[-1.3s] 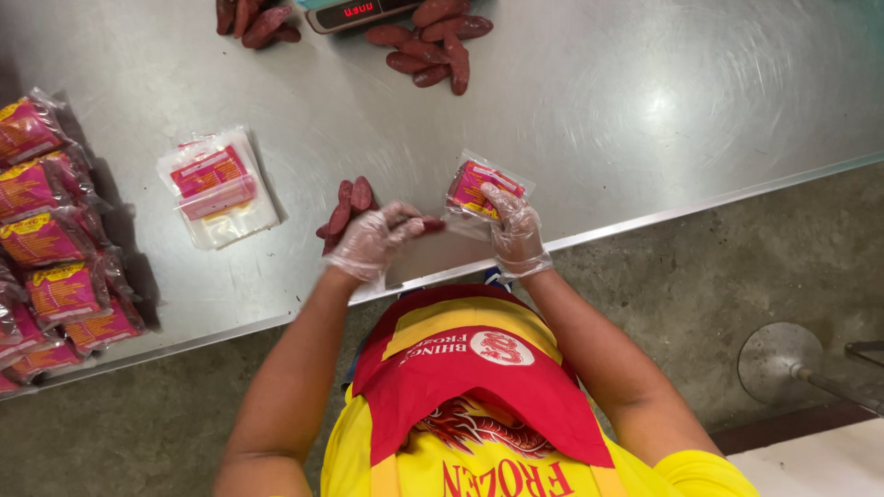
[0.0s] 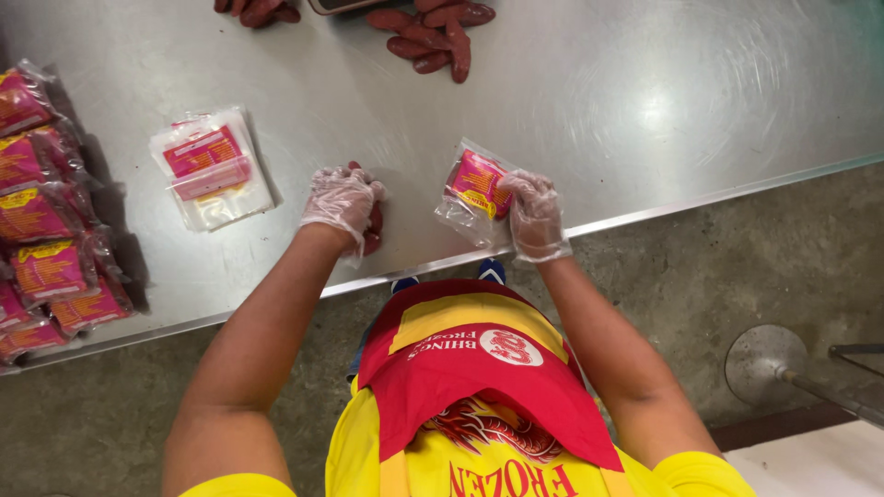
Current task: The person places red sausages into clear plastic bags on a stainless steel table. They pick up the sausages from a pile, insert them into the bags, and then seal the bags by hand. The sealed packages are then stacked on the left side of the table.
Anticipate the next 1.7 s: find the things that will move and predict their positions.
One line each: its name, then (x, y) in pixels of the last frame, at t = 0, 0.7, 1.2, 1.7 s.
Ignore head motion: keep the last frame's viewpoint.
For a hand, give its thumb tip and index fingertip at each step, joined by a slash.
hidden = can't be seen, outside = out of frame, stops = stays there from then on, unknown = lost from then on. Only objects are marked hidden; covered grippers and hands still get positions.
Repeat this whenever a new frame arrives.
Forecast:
left hand: (367, 240)/(376, 199) (476, 240)/(466, 231) (479, 246)/(463, 237) (466, 228)/(468, 219)
right hand: (514, 188)/(501, 187) (509, 201)/(494, 193) (472, 174)/(457, 165) (461, 212)/(437, 188)

